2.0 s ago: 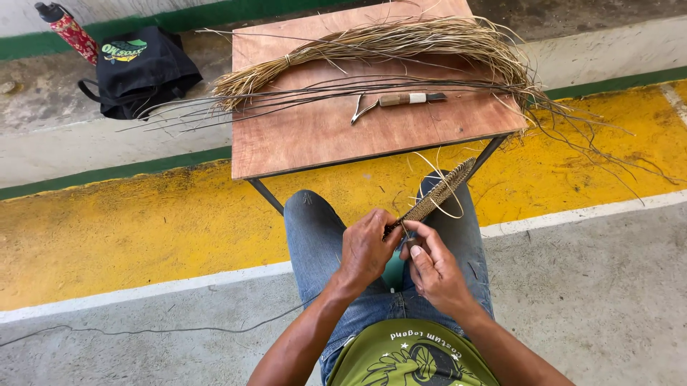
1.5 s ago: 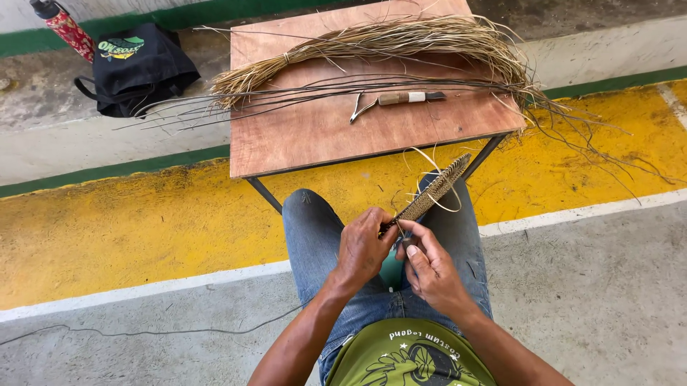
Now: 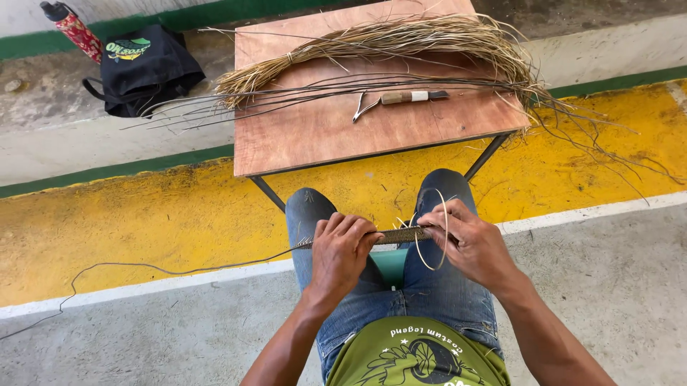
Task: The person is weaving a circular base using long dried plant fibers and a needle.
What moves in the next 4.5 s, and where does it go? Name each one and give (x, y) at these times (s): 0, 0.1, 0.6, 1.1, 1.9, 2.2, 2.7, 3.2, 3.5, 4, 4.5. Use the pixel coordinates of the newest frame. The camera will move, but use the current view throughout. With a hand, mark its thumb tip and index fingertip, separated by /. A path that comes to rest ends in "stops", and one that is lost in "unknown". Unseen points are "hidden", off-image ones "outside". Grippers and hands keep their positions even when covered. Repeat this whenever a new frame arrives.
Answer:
oval woven base: (391, 236) (391, 235) (385, 232) (383, 223) (380, 217) stops
pale weaving fiber strand: (443, 238) (449, 234) (442, 225) (436, 203) (477, 166) (458, 211) (436, 221) (418, 216) (429, 156) (423, 157) (412, 153)
awl needle with blue end: hidden hidden hidden hidden (562, 170) (529, 180) (439, 183) (435, 189) (438, 181) (440, 184) (421, 181)
left hand: (381, 237)/(372, 232) (384, 235)/(374, 229) (397, 227)/(376, 227) (393, 211)/(392, 203) (388, 187)/(383, 188) (390, 189)/(384, 190) (392, 201)/(388, 200) (392, 204)/(392, 196) (391, 192)/(391, 188) (392, 192)/(393, 187) (391, 197)/(400, 187)
right hand: (426, 234)/(421, 222) (426, 234)/(418, 221) (424, 225)/(412, 216) (420, 212)/(408, 198) (554, 125)/(558, 129) (509, 146)/(513, 136) (422, 173)/(420, 167) (410, 188)/(406, 185) (415, 183)/(412, 178) (423, 190)/(420, 185) (409, 178)/(409, 173)

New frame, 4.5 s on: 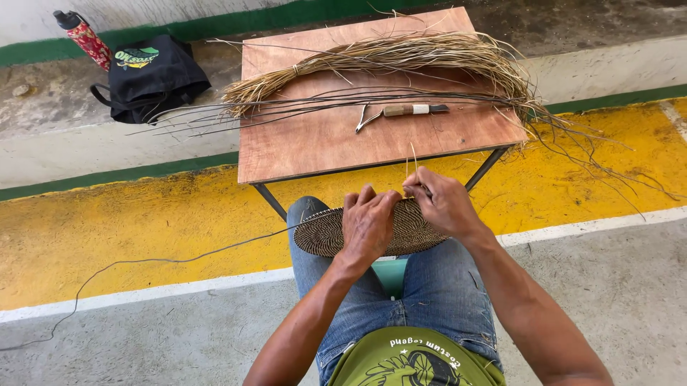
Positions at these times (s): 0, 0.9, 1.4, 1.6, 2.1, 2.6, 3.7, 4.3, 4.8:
pale weaving fiber strand: (414, 163) (408, 187) (451, 214) (465, 220) (421, 218) (423, 223) (397, 167) (398, 176) (405, 205)
awl needle with blue end: (423, 191) (453, 203) (535, 247) (533, 238) (437, 193) (435, 195) hidden hidden hidden
left hand: (393, 206)/(402, 196) (390, 206)/(402, 188) (390, 203)/(399, 190) (389, 206)/(398, 196) (392, 207)/(392, 192) (391, 210)/(391, 195) (399, 203)/(399, 196) (390, 197)/(397, 187) (392, 190)/(397, 184)
right hand: (410, 188)/(411, 183) (423, 193)/(423, 186) (514, 222)/(521, 216) (514, 203)/(523, 195) (414, 181)/(416, 177) (414, 185)/(415, 181) (403, 181)/(402, 180) (398, 203)/(400, 194) (418, 210)/(418, 207)

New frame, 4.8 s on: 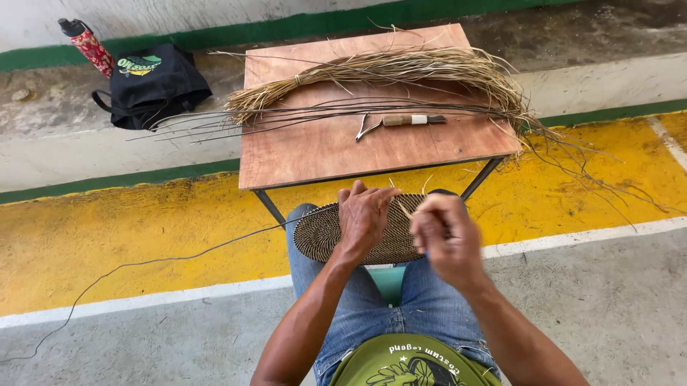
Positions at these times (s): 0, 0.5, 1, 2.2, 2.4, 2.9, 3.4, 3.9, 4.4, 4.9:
pale weaving fiber strand: (406, 211) (422, 231) (405, 221) (411, 185) (409, 180) (394, 166) (392, 182) (400, 209) (416, 227) (415, 229)
awl needle with blue end: hidden (509, 250) (430, 197) hidden hidden hidden hidden hidden (488, 252) (425, 201)
left hand: (392, 196)/(397, 191) (390, 197)/(386, 194) (388, 210)/(387, 204) (392, 205)/(391, 199) (393, 201)/(390, 198) (394, 207)/(397, 195) (389, 202)/(396, 191) (389, 199)/(393, 189) (382, 197)/(378, 186) (385, 214)/(381, 210)
right hand: (419, 216)/(419, 213) (494, 217)/(500, 210) (406, 190)/(405, 182) (406, 200)/(406, 187) (399, 209)/(401, 200) (393, 186)/(393, 184) (397, 205)/(398, 197) (410, 210)/(409, 209) (470, 220)/(474, 209) (405, 192)/(404, 187)

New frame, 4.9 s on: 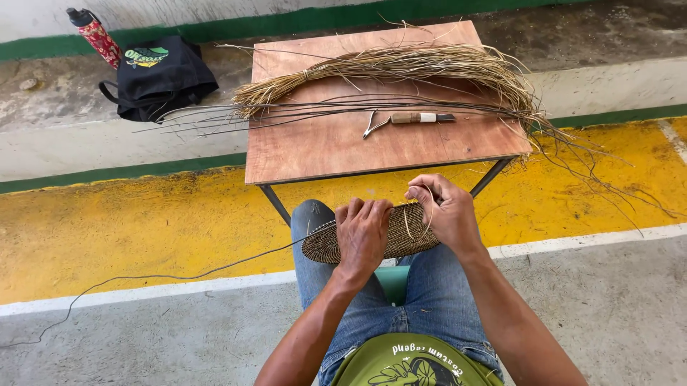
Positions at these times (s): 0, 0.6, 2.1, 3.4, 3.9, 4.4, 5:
pale weaving fiber strand: (422, 227) (423, 227) (399, 169) (423, 212) (415, 227) (421, 234) (412, 218)
awl needle with blue end: (434, 199) (431, 203) hidden (475, 252) (449, 227) (433, 211) hidden
left hand: (392, 211)/(388, 207) (395, 216)/(391, 210) (397, 208)/(405, 195) (391, 197)/(394, 190) (389, 218)/(389, 209) (393, 226)/(392, 220) (392, 216)/(393, 206)
right hand: (413, 189)/(412, 184) (410, 196)/(409, 195) (397, 182)/(396, 181) (461, 228)/(464, 225) (416, 197)/(415, 186) (412, 200)/(412, 197) (407, 208)/(403, 201)

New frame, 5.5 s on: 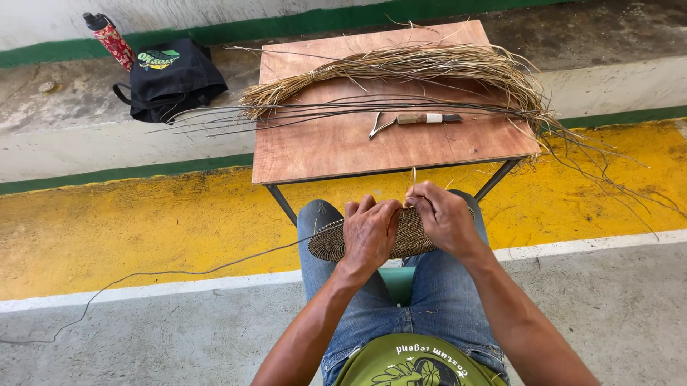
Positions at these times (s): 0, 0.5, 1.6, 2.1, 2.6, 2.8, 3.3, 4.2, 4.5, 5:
oval woven base: (390, 233) (392, 228) (392, 224) (388, 240) (391, 240) (392, 241) (393, 247) stops
pale weaving fiber strand: (414, 182) (397, 183) (427, 216) (413, 241) (424, 243) (417, 238) (429, 255) (432, 267) (434, 270) (427, 265)
awl needle with blue end: hidden hidden (480, 261) (429, 213) (427, 221) hidden hidden hidden hidden hidden
left hand: (401, 211)/(399, 209) (392, 209)/(403, 195) (390, 204)/(392, 193) (385, 230)/(384, 219) (389, 231)/(383, 220) (389, 230)/(383, 220) (371, 259)/(372, 246) (386, 266)/(364, 262) (387, 260)/(367, 257) (387, 259)/(364, 263)
right hand: (410, 199)/(412, 193) (409, 193)/(412, 186) (469, 226)/(472, 220) (409, 204)/(408, 199) (408, 216)/(405, 213) (406, 216)/(400, 216) (422, 244)/(412, 237) (421, 256)/(409, 247) (419, 262)/(405, 253) (417, 254)/(404, 247)

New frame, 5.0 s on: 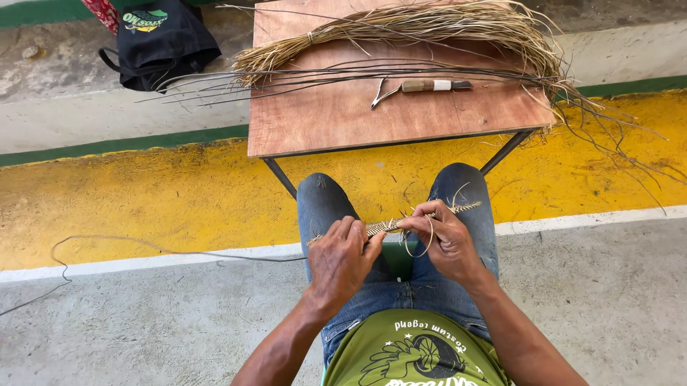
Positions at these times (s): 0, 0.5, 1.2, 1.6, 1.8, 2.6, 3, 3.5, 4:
oval woven base: (392, 225) (393, 226) (391, 209) (392, 208) (391, 207) (387, 202) (388, 205) (388, 202) (386, 208)
pale weaving fiber strand: (425, 242) (432, 246) (423, 196) (417, 167) (402, 148) (395, 159) (395, 175) (417, 188) (414, 198)
awl needle with blue end: hidden (444, 232) hidden hidden hidden hidden hidden (466, 208) (430, 184)
left hand: (383, 236)/(360, 241) (380, 242)/(372, 231) (391, 197)/(390, 192) (392, 196)/(394, 190) (389, 201)/(404, 185) (386, 183)/(397, 170) (388, 184)/(398, 172) (385, 190)/(397, 175) (387, 193)/(387, 184)
right hand: (415, 231)/(401, 224) (418, 233)/(421, 221) (408, 207)/(415, 190) (408, 180)/(413, 176) (401, 161)/(402, 160) (396, 188)/(400, 180) (399, 199)/(406, 180) (443, 185)/(438, 179) (409, 172)/(407, 161)

